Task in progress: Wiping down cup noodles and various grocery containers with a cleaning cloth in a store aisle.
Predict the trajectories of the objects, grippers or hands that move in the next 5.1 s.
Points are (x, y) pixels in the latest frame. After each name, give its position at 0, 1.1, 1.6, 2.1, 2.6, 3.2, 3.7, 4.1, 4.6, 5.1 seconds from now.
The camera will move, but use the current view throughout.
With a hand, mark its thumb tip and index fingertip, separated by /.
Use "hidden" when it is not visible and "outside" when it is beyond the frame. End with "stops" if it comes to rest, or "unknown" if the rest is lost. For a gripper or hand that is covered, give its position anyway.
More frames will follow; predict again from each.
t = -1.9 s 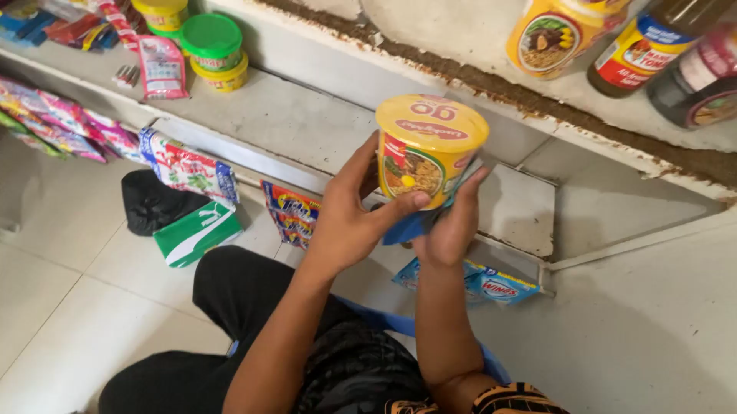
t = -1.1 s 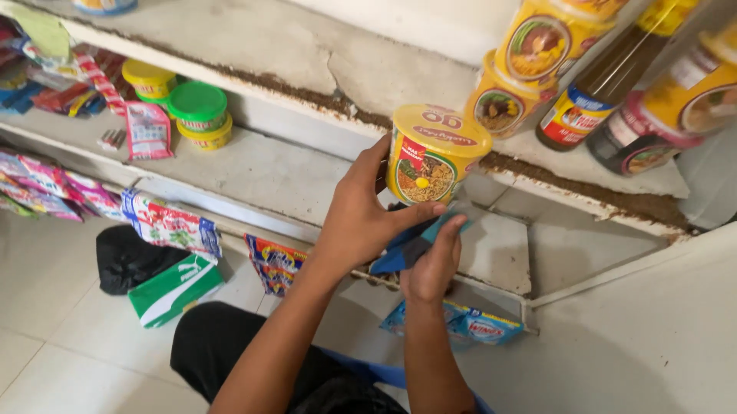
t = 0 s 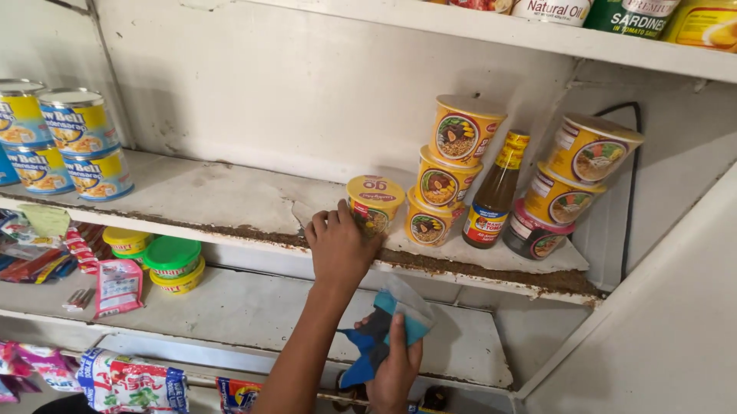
blue and gray striped cleaning cloth: (387, 325) (401, 268) (399, 269) (399, 264) (357, 302) outside hidden hidden outside outside
left hand: (382, 236)/(342, 204) (346, 310)/(325, 284) (344, 320)/(326, 296) (345, 318)/(328, 295) (331, 332)/(309, 302) outside unknown
right hand: (399, 319)/(389, 305) (385, 258)/(423, 231) (386, 252)/(427, 237) (388, 251)/(422, 233) (375, 292)/(382, 265) outside unknown

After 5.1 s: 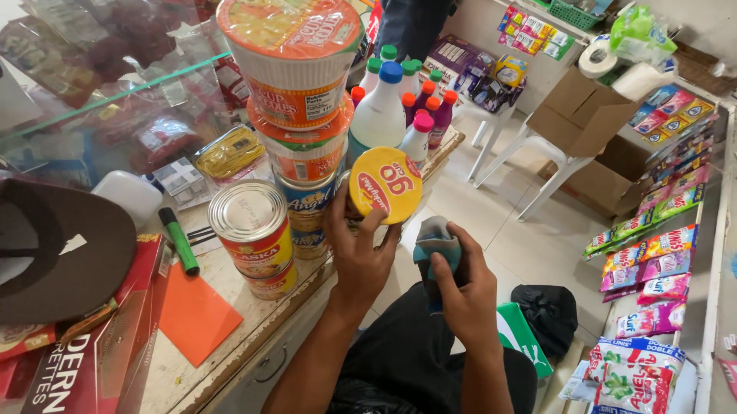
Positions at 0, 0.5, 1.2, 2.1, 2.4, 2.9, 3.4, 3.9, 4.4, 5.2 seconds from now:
yellow noodle cup: (380, 189) (436, 231) (499, 296) (502, 308) (489, 290) (512, 337) (501, 303) (508, 305) (519, 359) (497, 324)
blue and gray striped cleaning cloth: (439, 255) (539, 286) (579, 345) (544, 340) (541, 343) (568, 359) (533, 348) (551, 341) (586, 376) (569, 354)
left hand: (395, 223)/(384, 209) (460, 271)/(423, 238) (541, 347)/(507, 249) (541, 339)/(528, 260) (539, 327)/(523, 254) (521, 395)/(547, 287) (553, 350)/(538, 266) (561, 349)/(550, 288) (535, 396)/(562, 330) (530, 370)/(547, 293)
right hand: (435, 261)/(449, 225) (571, 319)/(586, 273) (582, 347)/(602, 326) (567, 349)/(588, 327) (564, 335)/(580, 338) (594, 389)/(575, 350) (535, 352)/(531, 323) (531, 354)/(541, 332) (565, 409)/(569, 373) (580, 392)/(550, 336)

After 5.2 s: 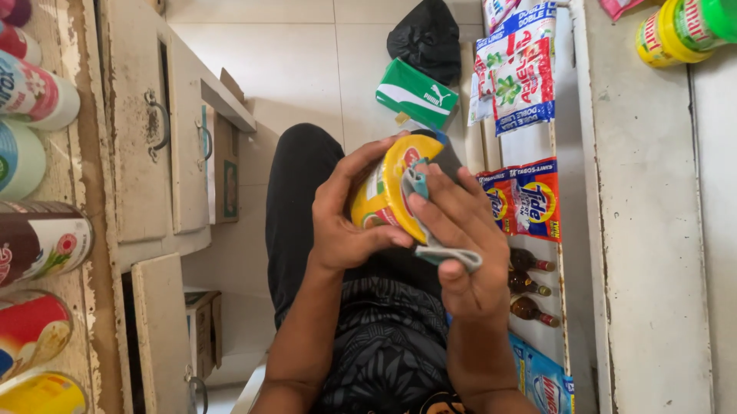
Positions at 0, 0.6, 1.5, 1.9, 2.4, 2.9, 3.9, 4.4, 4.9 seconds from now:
yellow noodle cup: (395, 190) (400, 203) (411, 194) (421, 195) (412, 195) (416, 196) (400, 179) (417, 212) (403, 200)
blue and gray striped cleaning cloth: (431, 216) (439, 197) (466, 198) (459, 215) (449, 206) (467, 210) (472, 158) (462, 205) (428, 195)
left hand: (417, 250)/(387, 144) (437, 253)/(411, 153) (442, 218)/(412, 153) (438, 239)/(424, 140) (427, 211)/(420, 138) (423, 207)/(422, 133) (327, 191)/(381, 139) (375, 201)/(425, 159) (371, 179)/(402, 147)
right hand: (450, 265)/(410, 201) (455, 215)/(422, 161) (487, 205)/(443, 166) (474, 232)/(438, 187) (482, 221)/(428, 173) (521, 224)/(450, 183) (476, 215)/(444, 178) (453, 205)/(431, 166) (425, 208)/(415, 155)

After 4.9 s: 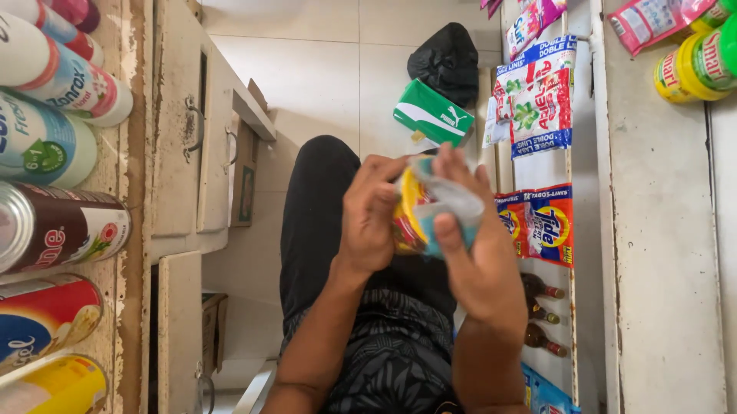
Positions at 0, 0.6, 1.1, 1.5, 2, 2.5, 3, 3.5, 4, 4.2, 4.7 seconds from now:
yellow noodle cup: (417, 209) (391, 190) (429, 190) (429, 180) (417, 188) (418, 187) (407, 187) (409, 189) (404, 157) (411, 175) (402, 165)
blue and gray striped cleaning cloth: (442, 205) (438, 200) (484, 201) (429, 206) (428, 204) (436, 195) (425, 199) (426, 192) (419, 187) (418, 200) (420, 184)
left hand: (389, 187)/(418, 160) (336, 160)/(385, 152) (447, 246)/(414, 150) (443, 232)/(410, 151) (427, 233)/(415, 157) (446, 227)/(418, 153) (433, 229)/(409, 152) (444, 241)/(417, 154) (415, 195)/(382, 136) (431, 223)/(415, 151) (430, 231)/(403, 135)
right hand: (439, 216)/(430, 167) (448, 200)/(424, 149) (509, 223)/(466, 156) (402, 232)/(427, 163) (417, 225)/(443, 146) (417, 228)/(431, 171) (417, 227)/(429, 154) (403, 238)/(424, 155) (370, 256)/(384, 170) (417, 217)/(430, 133) (381, 244)/(403, 153)

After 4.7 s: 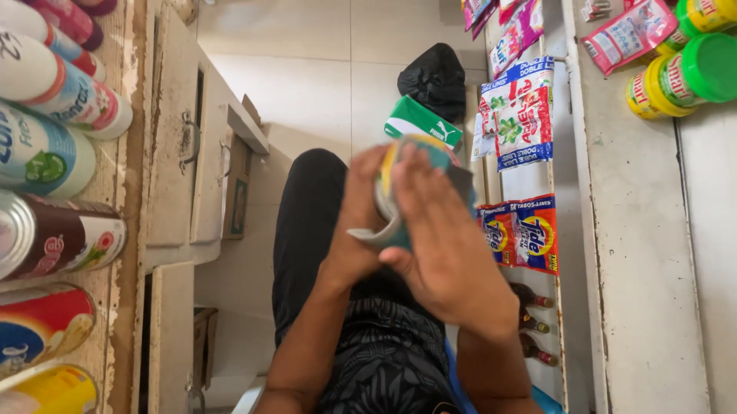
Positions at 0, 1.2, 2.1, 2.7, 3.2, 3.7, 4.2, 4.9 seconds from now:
yellow noodle cup: (396, 176) (406, 188) (418, 195) (412, 179) (406, 165) (404, 194) (401, 221) (405, 225)
blue and gray striped cleaning cloth: (415, 193) (403, 234) (415, 215) (414, 208) (391, 202) (395, 203) (428, 204) (429, 207)
left hand: (425, 240)/(397, 147) (429, 240)/(404, 161) (423, 239)/(427, 183) (415, 244)/(423, 179) (419, 232)/(396, 161) (412, 242)/(399, 166) (429, 252)/(418, 178) (426, 253)/(422, 186)
right hand: (377, 252)/(397, 164) (418, 242)/(420, 177) (421, 214)/(455, 135) (422, 202)/(445, 126) (382, 235)/(405, 171) (406, 236)/(419, 160) (440, 214)/(453, 141) (420, 221)/(453, 142)

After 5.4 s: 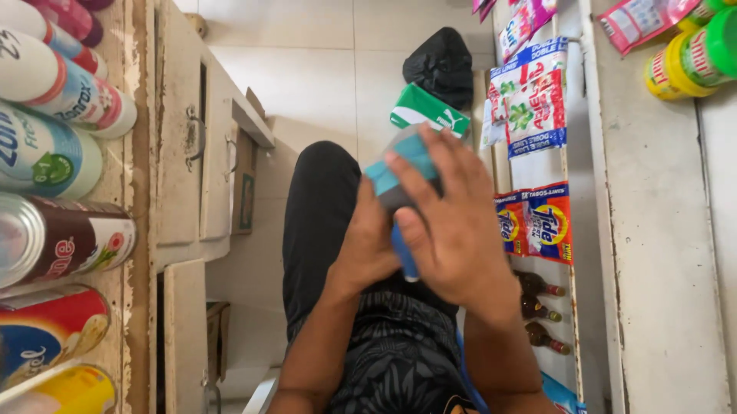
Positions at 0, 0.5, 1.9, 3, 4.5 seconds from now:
yellow noodle cup: hidden hidden (411, 208) (417, 196) (395, 163)
blue and gray striped cleaning cloth: (401, 182) (406, 178) (435, 189) (433, 182) (436, 201)
left hand: (424, 232)/(409, 177) (415, 212)/(389, 157) (427, 237)/(413, 167) (438, 220)/(408, 149) (423, 201)/(377, 150)
right hand: (395, 211)/(390, 154) (385, 215)/(384, 159) (419, 218)/(428, 156) (446, 208)/(421, 155) (418, 249)/(436, 184)

